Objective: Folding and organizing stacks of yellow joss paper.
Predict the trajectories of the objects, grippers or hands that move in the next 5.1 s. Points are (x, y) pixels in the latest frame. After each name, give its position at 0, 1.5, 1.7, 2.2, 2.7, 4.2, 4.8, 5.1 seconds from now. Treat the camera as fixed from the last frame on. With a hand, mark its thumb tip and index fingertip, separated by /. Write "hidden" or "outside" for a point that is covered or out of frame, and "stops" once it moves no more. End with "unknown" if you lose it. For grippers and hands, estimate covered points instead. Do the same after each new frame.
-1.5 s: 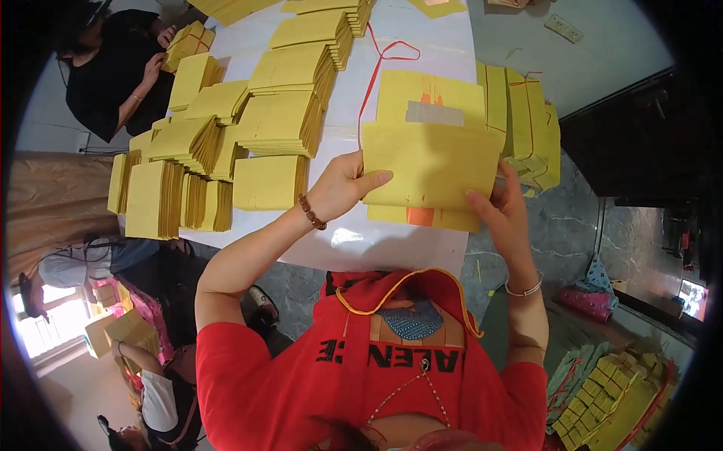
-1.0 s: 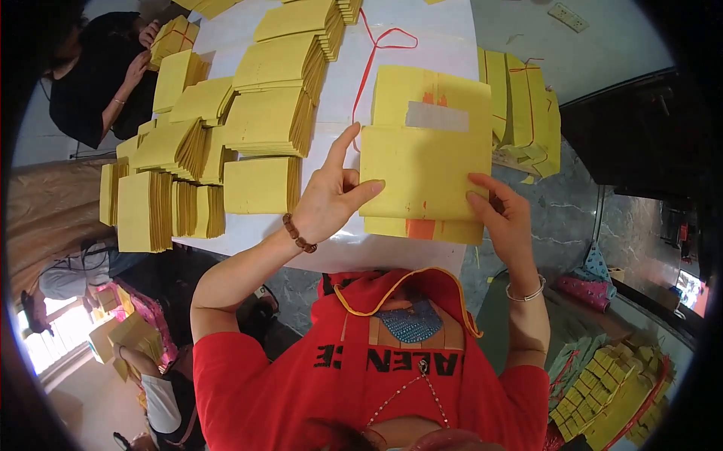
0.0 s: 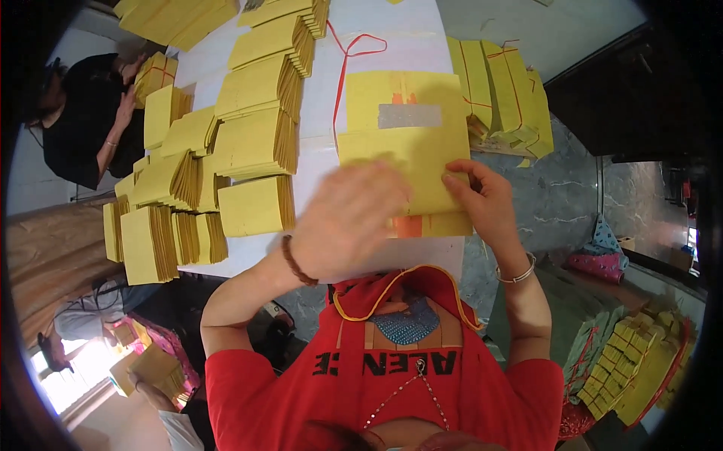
folded yellow joss paper sheets: (404, 171) (403, 175) (406, 175) (401, 174) (252, 205) (262, 202) (252, 208) (252, 208)
left hand: (388, 232)/(403, 184) (400, 211)/(403, 162) (395, 209)/(397, 169) (419, 202)/(421, 169) (241, 225)/(238, 196) (281, 220)/(269, 196) (295, 209)/(291, 188) (372, 227)/(378, 215)
right hand: (451, 179)/(453, 169) (404, 200)/(418, 145) (427, 189)/(427, 141) (464, 170)/(446, 134) (492, 153)/(474, 118) (461, 164)/(451, 138) (444, 189)/(438, 170) (449, 193)/(442, 176)

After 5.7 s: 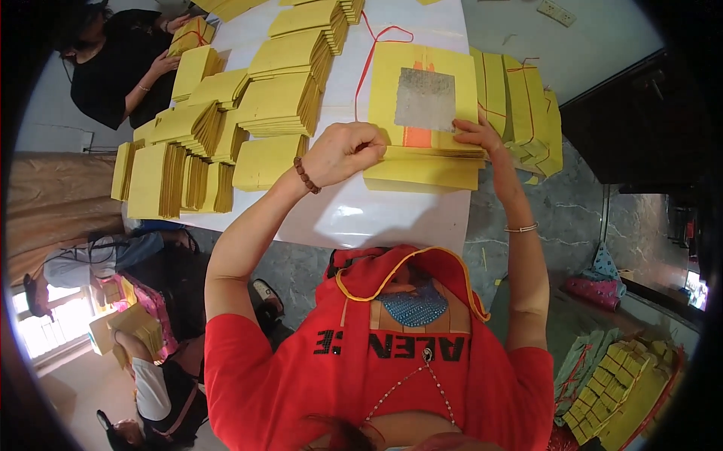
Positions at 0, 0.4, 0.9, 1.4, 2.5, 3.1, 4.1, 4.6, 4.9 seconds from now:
folded yellow joss paper sheets: (425, 104) (425, 103) (427, 104) (425, 109) (423, 129) stops
left hand: (381, 152)/(377, 149) (380, 150)/(374, 153) (381, 160)/(381, 151) (366, 136)/(391, 119) (378, 142)/(370, 117) (375, 148)/(374, 117) (429, 193)/(458, 145) (419, 164)/(445, 141) (396, 117)/(415, 90)
right hand: (496, 141)/(457, 138) (493, 143)/(459, 137) (465, 150)/(458, 129) (476, 152)/(466, 139) (466, 155)/(465, 139) (467, 146)/(465, 132) (439, 143)/(442, 111) (401, 167)/(412, 115) (399, 158)/(419, 107)

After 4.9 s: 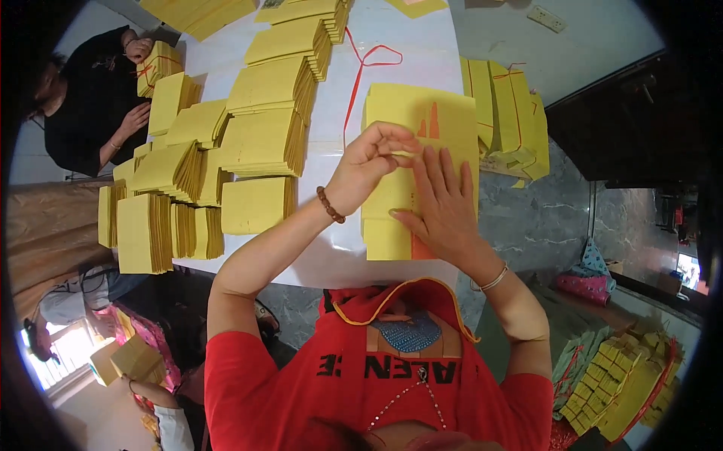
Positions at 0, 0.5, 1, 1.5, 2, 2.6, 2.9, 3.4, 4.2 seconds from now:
folded yellow joss paper sheets: (418, 187) (423, 181) (424, 180) (426, 185) (314, 145) (258, 205) (260, 203) (261, 206) (252, 213)
tall stack of foil-printed joss paper: (421, 126) (421, 126) (421, 126) (421, 126) (421, 126) (421, 126) (421, 126) (421, 126) (417, 166)
left hand: (393, 173)/(413, 143) (407, 212)/(405, 146) (407, 214)/(413, 156) (406, 216)/(431, 180) (283, 172)/(291, 138) (253, 221)/(257, 201) (256, 220)/(263, 202) (279, 231)/(261, 202) (361, 164)/(354, 131)
right hand: (397, 214)/(417, 159) (412, 216)/(422, 158) (413, 217)/(438, 157) (496, 170)/(482, 138) (477, 225)/(485, 180) (441, 255)/(434, 214) (440, 255)/(433, 216) (435, 246)/(440, 205) (470, 180)/(480, 145)

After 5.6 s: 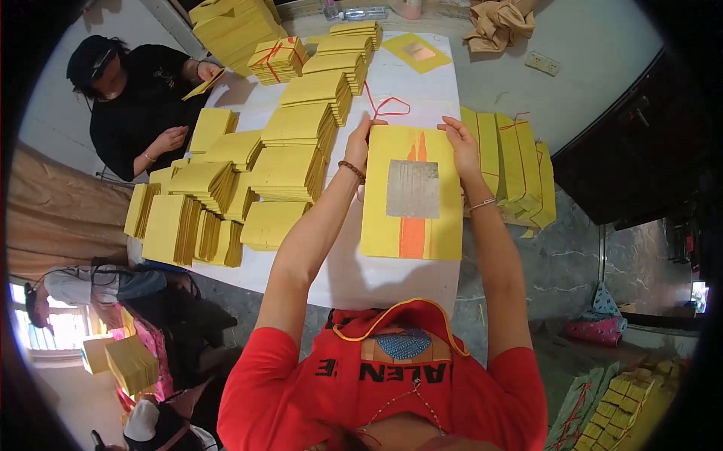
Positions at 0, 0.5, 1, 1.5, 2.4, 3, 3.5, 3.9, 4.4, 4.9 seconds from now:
tall stack of foil-printed joss paper: (412, 192) (411, 191) (411, 190) (411, 193) (412, 194) (410, 193) (410, 193) (410, 193) (404, 248) (404, 248)
left hand: (366, 113)/(384, 123) (382, 122)/(382, 125) (364, 111)/(382, 118) (332, 211)/(361, 189) (388, 254)/(373, 196) (393, 258)/(377, 199) (390, 259)/(377, 198) (392, 255)/(379, 201) (386, 254)/(388, 226) (386, 241)/(384, 235)
right hand: (448, 126)/(442, 118) (447, 125)/(440, 118) (456, 122)/(442, 120) (492, 222)/(478, 194) (470, 215)/(462, 191) unknown

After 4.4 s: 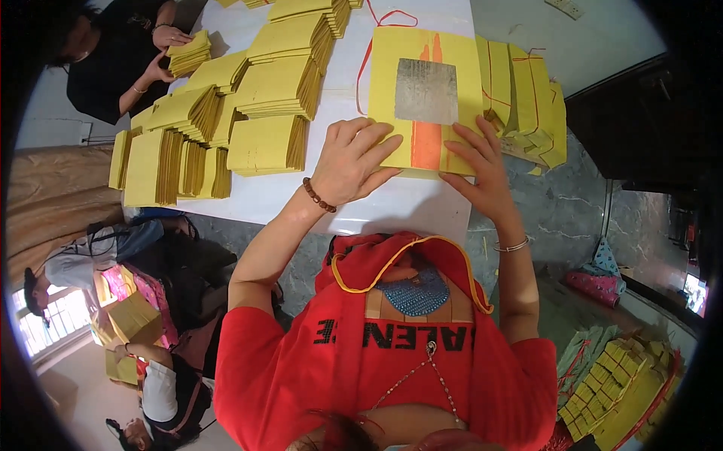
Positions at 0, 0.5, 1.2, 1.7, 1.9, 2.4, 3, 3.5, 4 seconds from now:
folded yellow joss paper sheets: (425, 99) (425, 98) (425, 93) (426, 90) (427, 89) (428, 93) (428, 81) (434, 85) (430, 142)
left hand: (394, 171)/(396, 138) (394, 154)/(392, 147) (391, 131)/(389, 133) (394, 127)/(391, 128) (396, 141)/(398, 128) (379, 131)/(395, 116) (386, 113)/(391, 103) (382, 99)/(391, 82) (385, 155)/(392, 140)

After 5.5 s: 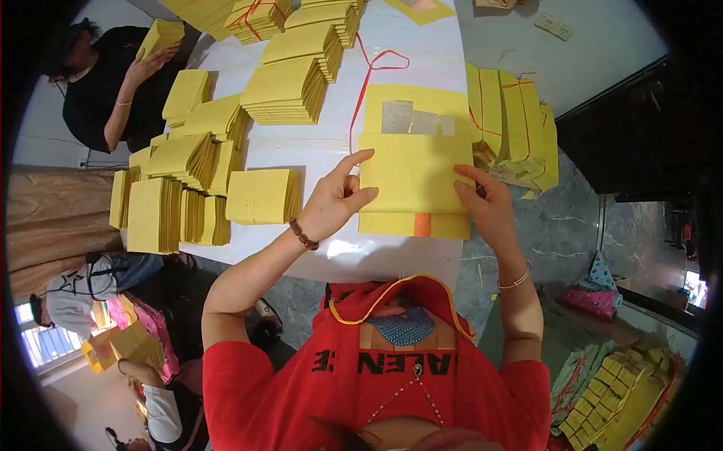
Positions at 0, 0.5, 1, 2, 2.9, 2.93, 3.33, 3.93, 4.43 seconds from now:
folded yellow joss paper sheets: (416, 174) (414, 170) (411, 173) (416, 175) (254, 199) (258, 200) (269, 198) (267, 199) (262, 197)
tall stack of foil-printed joss paper: (417, 122) (417, 122) (417, 122) (417, 122) (417, 122) (417, 122) (415, 158) (424, 163) hidden
left hand: (373, 193)/(371, 157) (418, 241)/(446, 196) (422, 255)/(438, 208) (413, 219)/(420, 162) (249, 214)/(258, 193) (250, 215)/(260, 194) (259, 222)/(273, 200) (276, 233)/(269, 198) (332, 162)/(356, 166)
right hand: (460, 187)/(457, 170) (457, 185)/(454, 169) (436, 192)/(440, 155) (421, 207)/(435, 156) (470, 195)/(505, 146) (468, 195)/(501, 145) (481, 177)/(500, 143) (478, 108)/(450, 107) unknown

